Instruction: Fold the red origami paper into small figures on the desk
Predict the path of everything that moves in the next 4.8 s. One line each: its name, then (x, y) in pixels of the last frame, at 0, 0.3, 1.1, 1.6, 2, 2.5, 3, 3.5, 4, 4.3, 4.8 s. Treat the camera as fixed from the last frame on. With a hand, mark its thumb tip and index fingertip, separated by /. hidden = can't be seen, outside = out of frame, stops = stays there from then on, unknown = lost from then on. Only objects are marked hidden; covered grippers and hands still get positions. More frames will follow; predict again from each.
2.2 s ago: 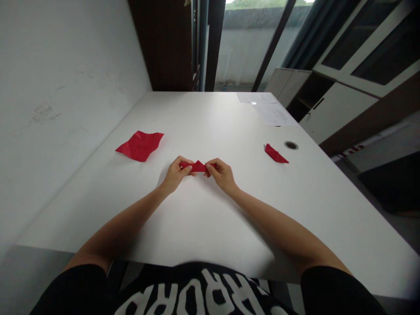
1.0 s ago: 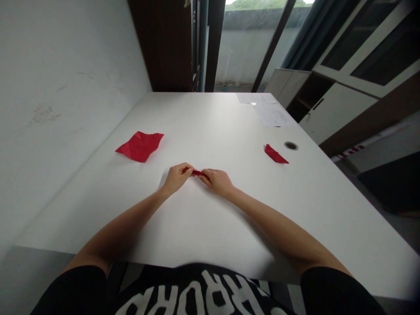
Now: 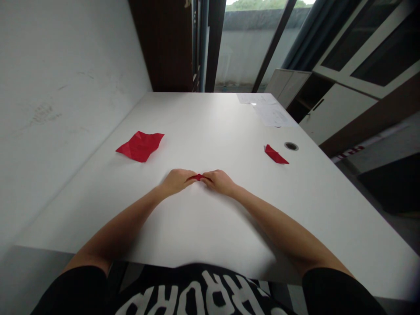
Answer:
small red origami boat: (199, 177) (198, 178) (198, 176) (200, 176) (204, 171) (266, 153) (273, 154) (274, 151) (279, 154) stops
red origami paper sheet: (140, 147) (140, 147) (140, 147) (140, 147) (140, 147) (140, 147) (144, 146) (170, 148) (204, 160) (204, 159) (202, 152)
left hand: (197, 180)/(198, 179) (197, 181)/(196, 182) (197, 181)/(192, 186) (198, 181)/(195, 186) (195, 175)/(190, 180) (157, 155)/(156, 151) (156, 158)/(150, 152) (177, 165)/(178, 161) (192, 179)/(198, 167) (185, 177)/(194, 163) (185, 159)/(186, 160)
right hand: (201, 179)/(204, 183) (200, 182)/(203, 183) (203, 178)/(208, 183) (203, 180)/(206, 184) (208, 175)/(211, 178) (267, 156)/(268, 160) (272, 161)/(277, 160) (272, 155)/(277, 151) (228, 164)/(222, 156) (224, 167)/(216, 159) (224, 153)/(221, 157)

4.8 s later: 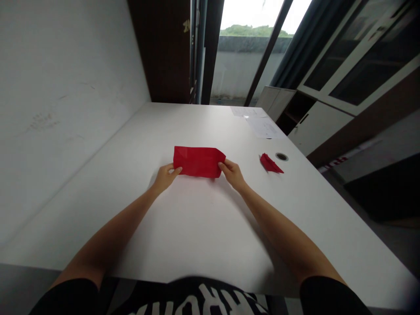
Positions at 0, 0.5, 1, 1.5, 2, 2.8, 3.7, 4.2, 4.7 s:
red origami paper sheet: (198, 162) (196, 167) (197, 178) (197, 179) (199, 177) (200, 175) (205, 181) (203, 180) (195, 179)
left hand: (182, 168)/(183, 168) (179, 166)/(182, 164) (179, 169)/(179, 169) (184, 171)/(181, 162) (189, 176)/(185, 170) (188, 176)/(188, 170) (198, 199)/(203, 183) (191, 184)/(196, 181) (179, 176)/(184, 176)
right hand: (220, 163)/(216, 167) (216, 167)/(213, 165) (219, 168)/(218, 171) (213, 175)/(212, 166) (214, 172)/(214, 165) (215, 170)/(217, 163) (212, 173)/(215, 166) (210, 176)/(210, 168) (204, 187)/(199, 187)

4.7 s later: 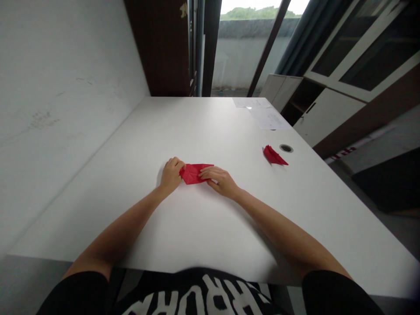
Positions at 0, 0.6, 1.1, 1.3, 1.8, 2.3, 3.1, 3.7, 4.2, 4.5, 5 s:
red origami paper sheet: (196, 173) (195, 177) (195, 176) (195, 177) (196, 178) (199, 176) (198, 175) (198, 169) (198, 172) (200, 177) (201, 181)
left hand: (181, 171)/(186, 170) (181, 178)/(191, 180) (187, 177)/(190, 168) (187, 177)/(192, 167) (190, 178)/(194, 171) (195, 182)/(200, 175) (196, 184)/(199, 174) (191, 172)/(195, 171) (191, 171)/(195, 169) (192, 171)/(198, 172) (201, 182)/(198, 166)
right hand: (206, 181)/(200, 181) (206, 186)/(198, 184) (206, 185)/(200, 186) (206, 185)/(200, 187) (202, 178)/(204, 179) (203, 176)/(208, 172) (209, 171)/(208, 172) (214, 161)/(210, 163) (205, 174)/(202, 172) (204, 176)/(202, 174) (206, 175)/(205, 176)

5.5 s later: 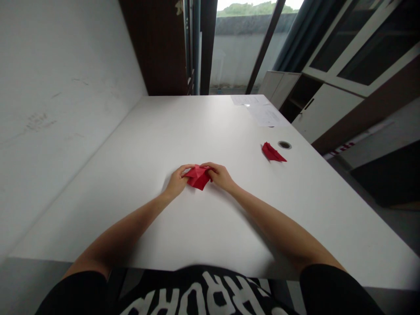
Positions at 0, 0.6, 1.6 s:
left hand: (190, 177)/(195, 167) (193, 185)/(197, 172) (191, 188)/(193, 168)
right hand: (210, 173)/(200, 168) (204, 184)/(197, 175) (207, 181)/(199, 170)

